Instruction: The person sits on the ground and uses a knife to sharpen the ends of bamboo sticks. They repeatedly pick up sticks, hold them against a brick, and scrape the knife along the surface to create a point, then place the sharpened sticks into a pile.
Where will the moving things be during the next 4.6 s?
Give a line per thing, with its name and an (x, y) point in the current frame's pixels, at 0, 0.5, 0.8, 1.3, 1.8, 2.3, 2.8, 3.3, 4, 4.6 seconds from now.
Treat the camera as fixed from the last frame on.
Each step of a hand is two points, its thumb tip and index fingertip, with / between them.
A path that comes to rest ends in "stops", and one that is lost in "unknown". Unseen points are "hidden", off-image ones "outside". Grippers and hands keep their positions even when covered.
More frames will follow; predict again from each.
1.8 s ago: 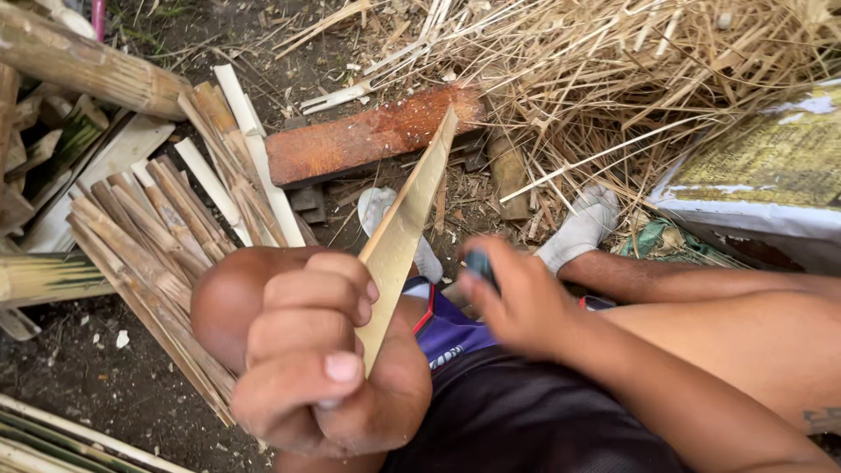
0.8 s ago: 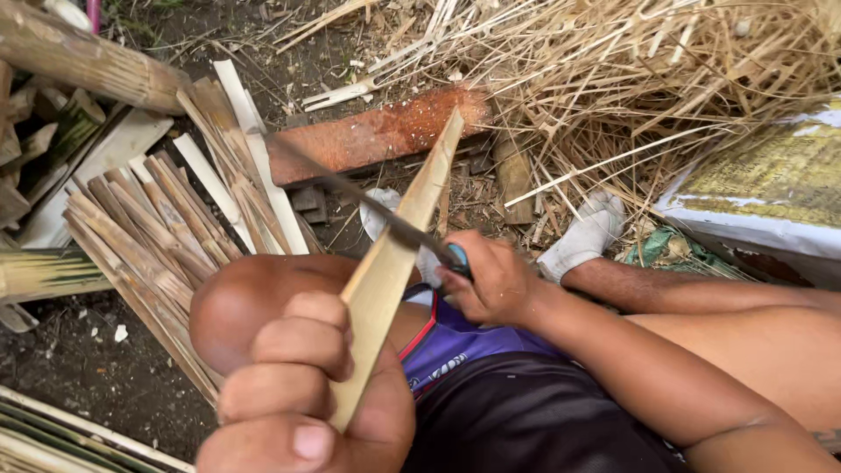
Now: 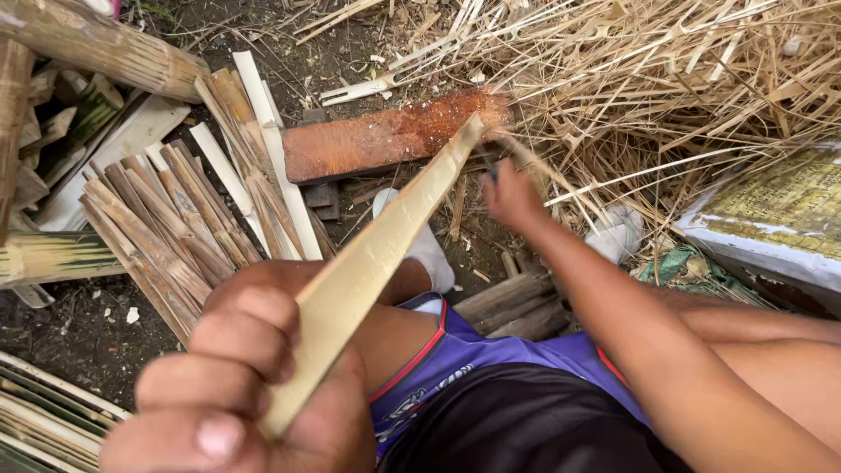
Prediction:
knife with black and blue handle: (488, 158) (489, 152) (457, 195) (446, 142) (485, 126) (441, 141) (478, 113) (464, 113) (466, 116) (458, 117)
split bamboo slat: (381, 250) (290, 203) (307, 217) (212, 217) (229, 234) (223, 323) (193, 277) (174, 314) (178, 307) (214, 269)
left hand: (209, 437)/(215, 429) (87, 255)/(124, 231) (95, 283)/(149, 248) outside/(77, 231) outside/(108, 202) (94, 353)/(270, 284) (43, 285)/(208, 241) (209, 367)/(199, 257) (257, 359)/(257, 263) (119, 295)/(163, 220)
right hand: (485, 183)/(493, 180) (497, 190)/(509, 187) (449, 200)/(462, 190) (454, 193)/(463, 180) (499, 184)/(515, 184) (483, 252)/(491, 237) (506, 198)/(516, 200) (504, 221)/(507, 208) (487, 195)/(499, 196) (495, 210)/(503, 205)

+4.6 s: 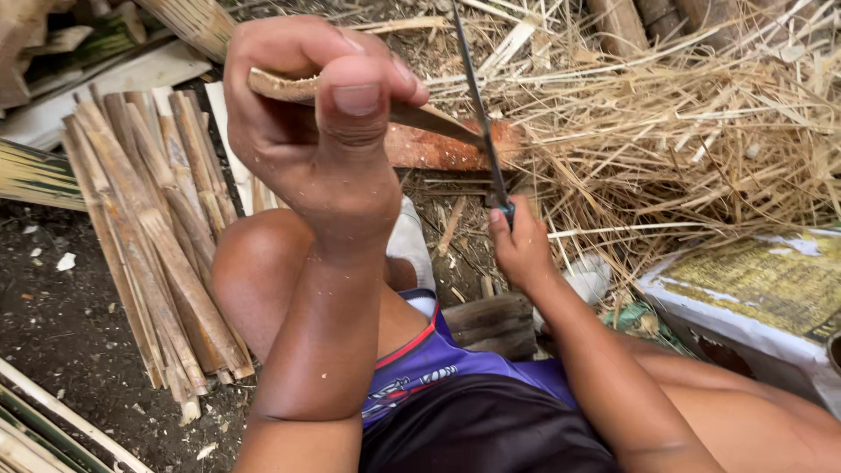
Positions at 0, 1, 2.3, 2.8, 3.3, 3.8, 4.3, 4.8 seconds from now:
knife with black and blue handle: (482, 125) (485, 127) (537, 144) (509, 178) (450, 190) (460, 169) (482, 151) (424, 131)
split bamboo slat: (401, 114) (381, 101) (387, 11) (464, 211) (516, 183) (469, 144) (429, 138) (486, 180)
left hand: (353, 93)/(347, 67) (288, 44)/(294, 50) (447, 34)/(464, 17) (306, 185)/(370, 173) (388, 214)/(404, 196) (284, 196)/(325, 183) (221, 146)/(267, 153) (342, 228)/(347, 211)
right hand: (497, 215)/(502, 214) (486, 193)/(491, 199) (543, 237)/(559, 213) (523, 262)/(536, 238) (469, 269)/(484, 246) (458, 199)/(474, 191) (482, 198)/(495, 200) (461, 265)/(477, 245)

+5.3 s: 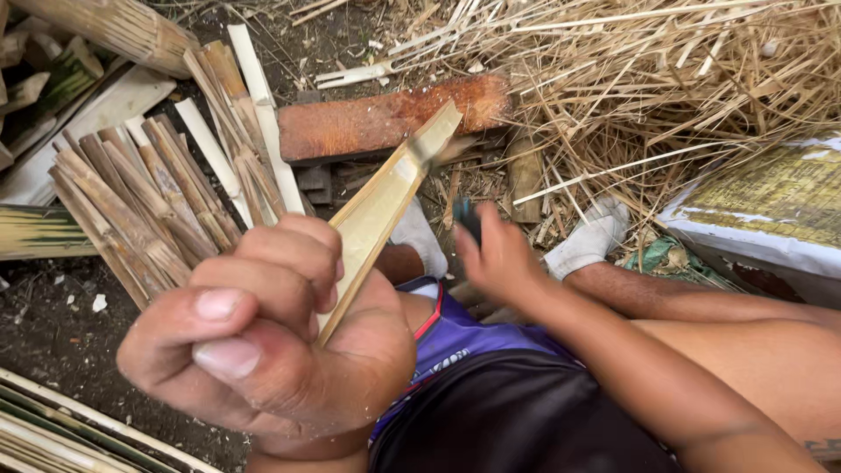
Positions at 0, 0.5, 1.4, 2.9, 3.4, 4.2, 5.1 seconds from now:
knife with black and blue handle: (434, 173) (460, 135) (419, 161) (426, 115) (467, 119) (424, 95) (475, 97)
split bamboo slat: (378, 210) (335, 189) (322, 153) (356, 232) (280, 193) (218, 194) (236, 55)
left hand: (218, 332)/(231, 300) (143, 341)/(179, 313) (113, 223)/(235, 171) (360, 314)/(375, 231) (223, 236)/(290, 176) (191, 194)/(171, 151) (296, 43)/(253, 25)
right hand: (456, 246)/(468, 226) (467, 181)/(483, 175) (465, 219)/(476, 189) (476, 230)/(487, 209) (501, 180)/(516, 174) (475, 196)/(487, 183) (501, 159)/(515, 159)

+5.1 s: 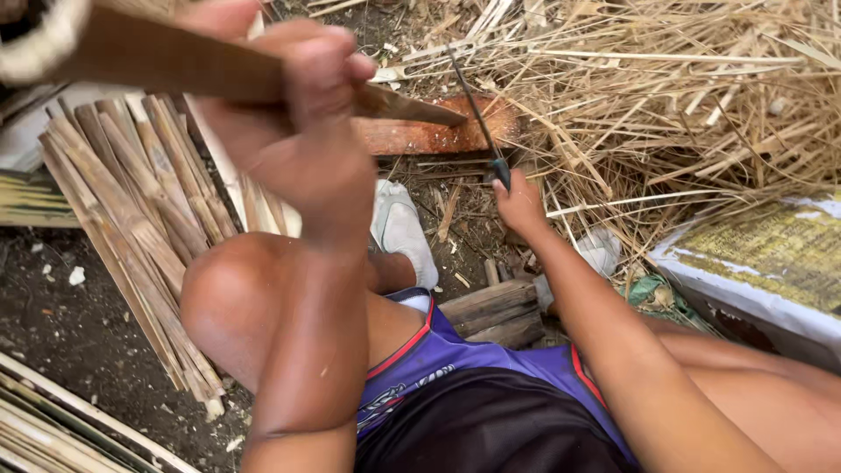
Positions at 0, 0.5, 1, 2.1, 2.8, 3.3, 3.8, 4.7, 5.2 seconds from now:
knife with black and blue handle: (480, 121) (484, 109) hidden (384, 134) (484, 155) (574, 151) (522, 229) (469, 212) (495, 170)
split bamboo slat: (263, 76) (365, 2) hidden (264, 133) stops
split bamboo slat: hidden hidden hidden (181, 222) (275, 211) (538, 178) (671, 392) (581, 264) (549, 225)
left hand: (326, 73)/(284, 49) (383, 37)/(370, 24) unknown
right hand: (499, 184)/(512, 185) (498, 192)/(510, 193) (439, 222)/(449, 210) (445, 236)/(456, 221) (507, 213)/(520, 207) (574, 253)/(584, 238) (541, 337)/(562, 300) (512, 268)/(527, 243) (505, 208)/(520, 197)

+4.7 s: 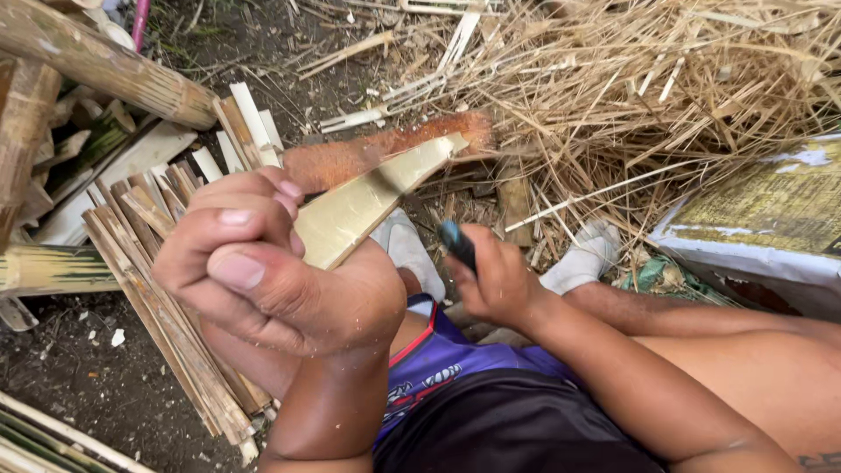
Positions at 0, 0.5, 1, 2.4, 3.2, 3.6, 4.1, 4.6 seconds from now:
knife with black and blue handle: (410, 204) (445, 163) (473, 154) (436, 162) (444, 149) (478, 151) (396, 127) (427, 151)
split bamboo slat: (361, 204) (357, 181) (340, 183) (363, 200) (349, 172) (244, 131) (256, 176) (230, 161)
left hand: (227, 254)/(254, 217) (193, 237)/(207, 219) (188, 227)/(180, 209) (244, 284)/(238, 287) (167, 256)/(176, 256) (37, 158)/(87, 147) outside/(116, 153) outside/(92, 142)
right hand: (459, 250)/(471, 224) (461, 197)/(475, 185) (490, 198)/(503, 190) (455, 227)/(468, 205) (476, 194)/(484, 185) (498, 201)/(512, 182) (429, 219)/(437, 193) (444, 202)/(453, 185)

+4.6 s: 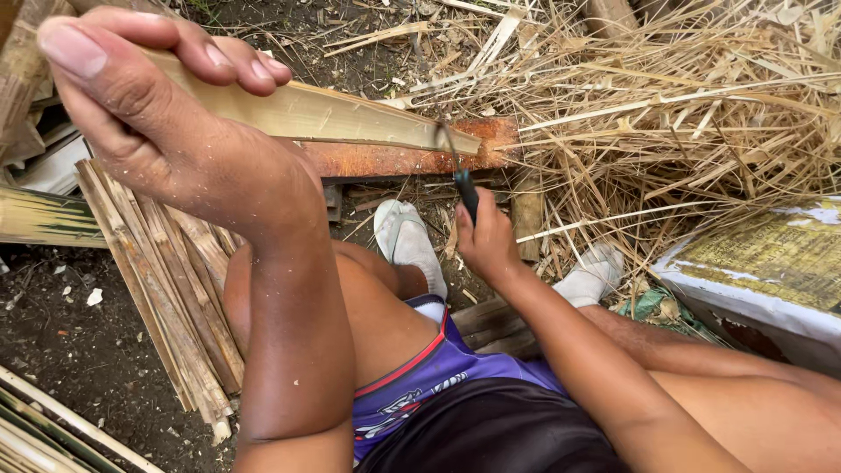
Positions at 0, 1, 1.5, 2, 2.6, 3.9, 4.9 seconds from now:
knife with black and blue handle: (453, 155) (468, 130) (464, 115) (478, 138) (476, 150) (435, 129) (484, 158)
split bamboo slat: (315, 116) (389, 174) (347, 159) (270, 119) (283, 94) (331, 148) (441, 154)
left hand: (46, 55)/(185, 68) (281, 97)/(378, 100) (237, 78)/(334, 88) (187, 73)/(238, 64) (324, 97)/(349, 113) (251, 57)/(273, 86) (409, 62)/(409, 47)
right hand: (462, 208)/(473, 192) (493, 252)/(502, 239) (493, 225)/(503, 217) (497, 199)/(510, 196) (481, 212)/(491, 205) (461, 216)/(470, 199) (503, 212)/(514, 212)

